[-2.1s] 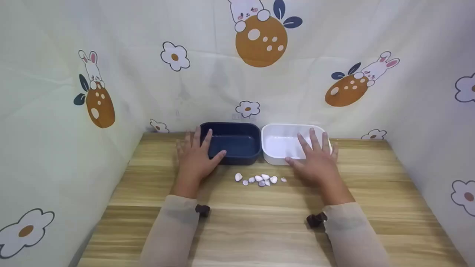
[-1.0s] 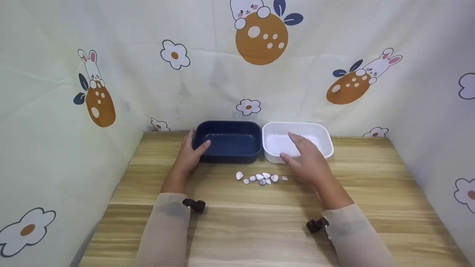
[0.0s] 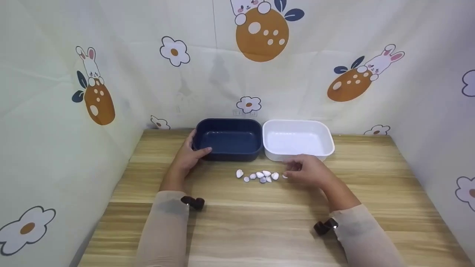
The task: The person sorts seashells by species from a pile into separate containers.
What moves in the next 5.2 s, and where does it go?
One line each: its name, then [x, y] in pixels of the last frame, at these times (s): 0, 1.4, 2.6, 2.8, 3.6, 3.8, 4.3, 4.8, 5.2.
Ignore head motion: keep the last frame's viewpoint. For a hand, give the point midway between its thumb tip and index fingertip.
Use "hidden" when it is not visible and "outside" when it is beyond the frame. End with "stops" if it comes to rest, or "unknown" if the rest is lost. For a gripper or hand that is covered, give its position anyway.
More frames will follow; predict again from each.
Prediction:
tiny pale seashell: [285, 176] [286, 177] [291, 143] [291, 142] hidden hidden hidden hidden hidden
right hand: [281, 171] [282, 181] [287, 147] [287, 145] [282, 149] [277, 157] [272, 171] [272, 178] [272, 180]

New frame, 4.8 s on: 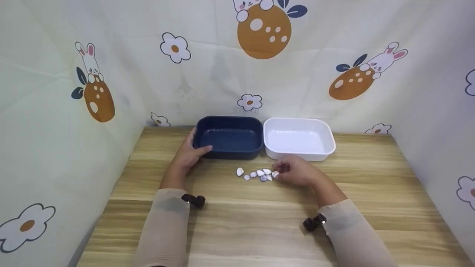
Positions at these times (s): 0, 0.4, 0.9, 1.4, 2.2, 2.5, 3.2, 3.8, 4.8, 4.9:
rounded white clam shell: [275, 174] [275, 174] [274, 173] [266, 158] [244, 138] [240, 135] hidden hidden hidden hidden
right hand: [272, 176] [273, 179] [271, 178] [261, 163] [240, 142] [236, 139] [239, 139] [251, 150] [267, 169] [267, 172]

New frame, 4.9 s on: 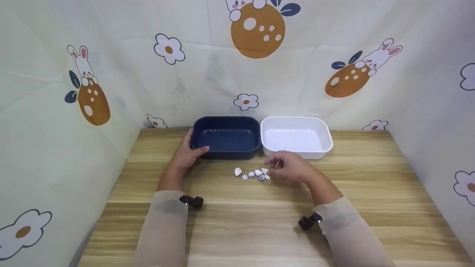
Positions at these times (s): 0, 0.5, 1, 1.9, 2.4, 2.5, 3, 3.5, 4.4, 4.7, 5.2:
small white seashell: [267, 177] [267, 177] [267, 177] [270, 167] [283, 152] [288, 150] [307, 141] hidden hidden hidden hidden
right hand: [265, 172] [264, 181] [263, 181] [268, 172] [280, 156] [284, 153] [301, 144] [300, 143] [270, 155] [266, 160] [262, 169]

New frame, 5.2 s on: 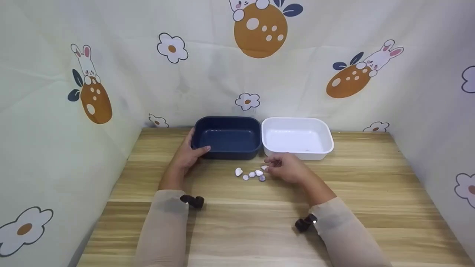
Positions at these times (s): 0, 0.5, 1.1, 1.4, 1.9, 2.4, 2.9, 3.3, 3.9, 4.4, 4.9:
triangular white clam shell: [265, 168] [266, 167] [266, 168] [263, 165] [258, 158] [245, 143] [237, 133] [236, 141] hidden hidden hidden
right hand: [263, 169] [263, 172] [264, 172] [260, 169] [256, 162] [243, 146] [236, 136] [234, 135] [239, 141] [243, 151] [252, 157]

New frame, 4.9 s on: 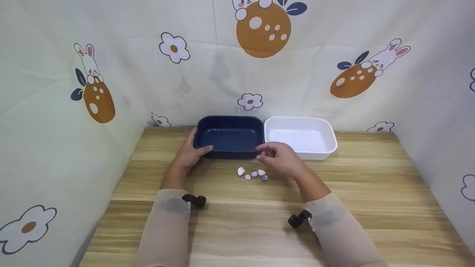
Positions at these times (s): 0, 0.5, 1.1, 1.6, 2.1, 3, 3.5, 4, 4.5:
round gray-purple seashell: [264, 178] [264, 178] [264, 178] [265, 177] [266, 176] [270, 163] [287, 146] [294, 142] [296, 144]
right hand: [254, 157] [264, 167] [262, 178] [262, 180] [263, 181] [269, 168] [284, 150] [291, 145] [290, 144]

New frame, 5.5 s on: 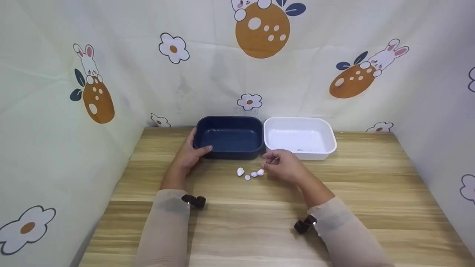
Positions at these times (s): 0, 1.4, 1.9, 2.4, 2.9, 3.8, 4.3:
oval white clam shell: [260, 172] [261, 172] [260, 169] [255, 153] [246, 141] hidden hidden
right hand: [260, 165] [258, 177] [256, 173] [252, 157] [243, 144] [243, 145] [245, 157]

